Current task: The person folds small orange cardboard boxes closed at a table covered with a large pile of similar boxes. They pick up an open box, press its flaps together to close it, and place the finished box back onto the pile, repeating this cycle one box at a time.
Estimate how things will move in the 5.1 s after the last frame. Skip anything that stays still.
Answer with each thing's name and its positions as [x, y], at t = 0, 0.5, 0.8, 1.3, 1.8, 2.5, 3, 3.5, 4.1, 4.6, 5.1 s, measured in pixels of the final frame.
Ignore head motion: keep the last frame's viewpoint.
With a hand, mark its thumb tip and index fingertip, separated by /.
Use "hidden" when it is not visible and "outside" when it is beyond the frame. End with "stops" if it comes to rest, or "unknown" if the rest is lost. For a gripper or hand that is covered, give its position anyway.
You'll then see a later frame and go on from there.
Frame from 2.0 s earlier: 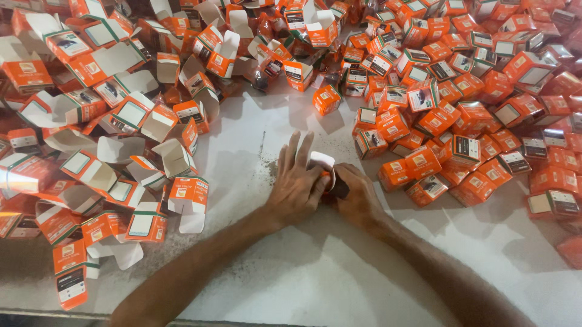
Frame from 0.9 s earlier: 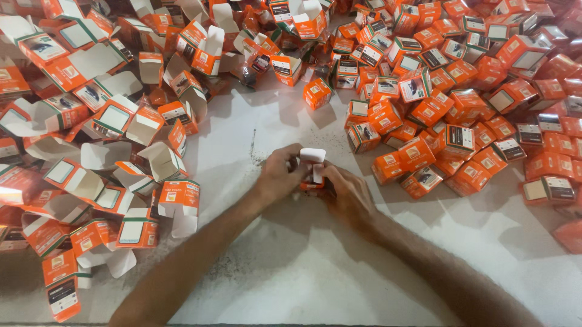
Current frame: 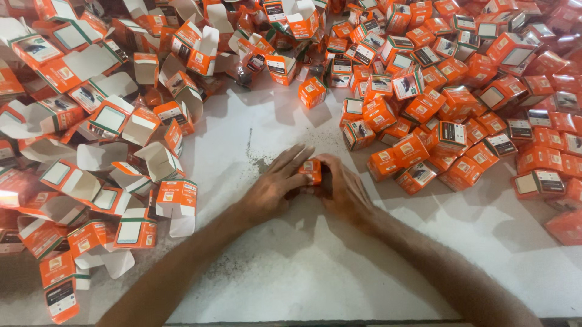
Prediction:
small orange cardboard box: [311, 92] [311, 92] [337, 100] [363, 104] stops
small orange cardboard box: [280, 69] [280, 69] [280, 69] [283, 64] [343, 151] [316, 156] [314, 160] [311, 160] [311, 166] [316, 175] [318, 173]
orange and green plastic pouch: hidden hidden hidden hidden [314, 63] [292, 112] [316, 167] [318, 168] hidden hidden hidden
left hand: [306, 193]/[308, 180] [305, 133]/[301, 106] [340, 110]/[337, 90] [315, 79]/[317, 46] [326, 115]/[340, 99] [292, 128]/[296, 109] [307, 178]/[317, 157] [309, 167]/[304, 146] [300, 164]/[308, 159] [309, 187]/[316, 169] [307, 190]/[313, 177]
right hand: [314, 190]/[321, 157] [345, 141]/[359, 109] [351, 140]/[362, 107] [366, 138]/[372, 107] [338, 151]/[343, 123] [325, 177]/[334, 147] [321, 184]/[323, 154] [323, 187]/[327, 154] [321, 186]/[316, 162] [324, 189]/[329, 163] [320, 191]/[323, 159]

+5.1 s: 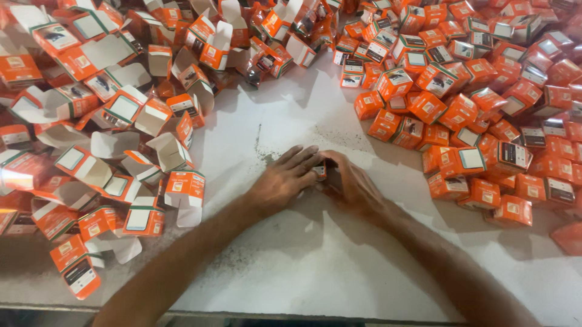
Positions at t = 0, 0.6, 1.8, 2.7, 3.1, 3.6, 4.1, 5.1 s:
small orange cardboard box: [320, 170] [355, 139] [355, 139] [355, 139] [355, 139] [355, 139] [355, 139] hidden
small orange cardboard box: [185, 192] [263, 181] [321, 165] [317, 164] [312, 161] [315, 165] [320, 171] [369, 134]
left hand: [309, 186]/[315, 174] [266, 204]/[280, 180] [314, 178]/[322, 157] [315, 164]/[315, 149] [313, 160]/[309, 150] [316, 159]/[316, 155] [312, 181]/[320, 167] [310, 97]/[305, 66]
right hand: [321, 188]/[325, 156] [308, 197]/[316, 149] [318, 181]/[322, 155] [319, 185]/[328, 155] [317, 192]/[323, 153] [319, 180]/[325, 163] [328, 185]/[337, 165] [359, 138]/[379, 108]

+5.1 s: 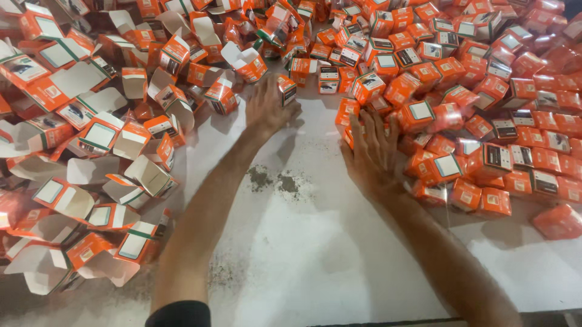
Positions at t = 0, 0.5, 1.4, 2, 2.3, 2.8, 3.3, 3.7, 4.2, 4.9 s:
small orange cardboard box: [286, 89] [314, 148] [312, 172] [298, 163] [289, 163] [282, 155] [285, 150] [280, 154] [305, 130] hidden
small orange cardboard box: [221, 96] [223, 91] [292, 110] [292, 110] [292, 110] [292, 110] [292, 110] [292, 110] [292, 110] [307, 156]
left hand: [287, 105]/[279, 76] [239, 114]/[238, 86] [284, 185]/[294, 171] [301, 172]/[303, 158] [292, 157]/[287, 147] [272, 152]/[280, 146] [275, 163]/[283, 139] [270, 162]/[268, 155] [275, 139]/[272, 112] [244, 44]/[230, 14]
right hand: [337, 142]/[353, 112] [310, 168]/[321, 139] [307, 187]/[308, 162] [303, 190]/[302, 151] [294, 185]/[303, 144] [299, 171]/[287, 140] [296, 169]/[296, 145] [282, 174]/[291, 148] [312, 143]/[324, 105] [300, 147]/[307, 117]

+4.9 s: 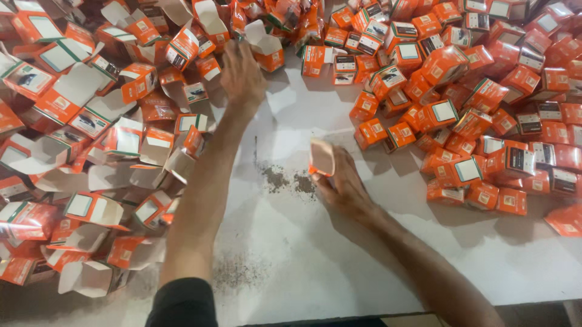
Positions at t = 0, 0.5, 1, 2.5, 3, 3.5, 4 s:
small orange cardboard box: [321, 160] [314, 168] [309, 181] [307, 191] [310, 190] [368, 145] [368, 145]
small orange cardboard box: [180, 165] [180, 165] [180, 165] [180, 165] [180, 165] [194, 174] [312, 167]
orange and green plastic pouch: hidden [274, 107] [323, 205] hidden hidden hidden hidden
left hand: [263, 69]/[250, 42] [271, 130]/[268, 113] [312, 214]/[319, 193] [296, 209]/[308, 186] [304, 214]/[301, 209] [192, 170]/[183, 153] [256, 38]/[259, 16]
right hand: [321, 176]/[328, 148] [312, 193]/[321, 164] [315, 214]/[317, 186] [311, 206]/[319, 184] [311, 209]/[318, 178] [317, 188]/[340, 151] [318, 183]/[326, 155]

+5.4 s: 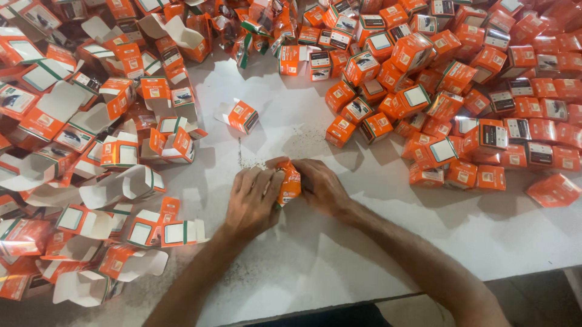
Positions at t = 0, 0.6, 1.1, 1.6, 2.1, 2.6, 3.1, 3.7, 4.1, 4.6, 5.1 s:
small orange cardboard box: [289, 171] [293, 174] [290, 173] [286, 169] [287, 170] [289, 173] [295, 176] [322, 133] [377, 130] stops
small orange cardboard box: [241, 116] [241, 116] [241, 116] [241, 116] [241, 116] [241, 116] [241, 116] [241, 116] [320, 123] [297, 116] [305, 126]
bunch of orange and green plastic pouches: hidden hidden hidden hidden hidden hidden hidden [249, 31] [249, 31] outside [259, 78]
left hand: [278, 196]/[282, 172] [281, 204]/[283, 178] [280, 174]/[278, 164] [285, 168]/[283, 164] [285, 165]/[277, 167] [276, 180]/[281, 162] [286, 187]/[284, 180] [261, 145]/[247, 123] [295, 144]/[306, 126] [303, 8]/outside [276, 98]/[275, 61]
right hand: [296, 186]/[289, 162] [293, 190]/[289, 162] [292, 191]/[287, 160] [290, 190]/[301, 154] [292, 186]/[297, 158] [292, 191]/[286, 169] [295, 190]/[304, 170] [313, 149]/[324, 122] [307, 146]/[322, 115] [299, 129]/[303, 103] [303, 140]/[308, 112]

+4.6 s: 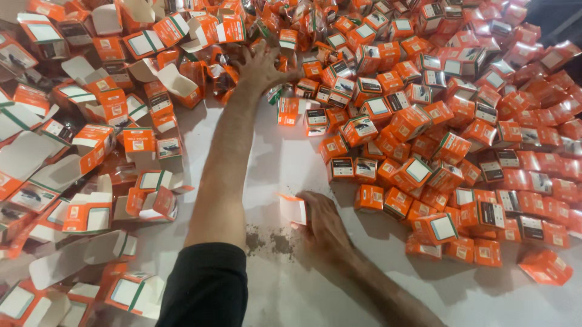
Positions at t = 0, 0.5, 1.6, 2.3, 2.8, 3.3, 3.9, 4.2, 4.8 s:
small orange cardboard box: [294, 210] [303, 222] [296, 285] [290, 274] [284, 278] [282, 279] [288, 294] [289, 288] [334, 252]
orange and green plastic pouch: hidden hidden [265, 234] [289, 282] [290, 284] hidden hidden hidden hidden
bunch of orange and green plastic pouches: [266, 71] [252, 157] [233, 191] stops
left hand: [302, 82]/[279, 49] [269, 177]/[270, 136] [251, 255]/[269, 226] [280, 295]/[284, 293] [284, 274]/[280, 263] [275, 271]/[277, 262] [284, 294]/[287, 277] [283, 297]/[284, 288] [217, 315]/[207, 298]
right hand: [295, 222]/[301, 195] [299, 234]/[306, 205] [293, 300]/[298, 265] [293, 292]/[298, 267] [294, 292]/[298, 262] [287, 299]/[285, 272] [289, 299]/[295, 281] [289, 293]/[302, 268] [314, 259]/[341, 245]

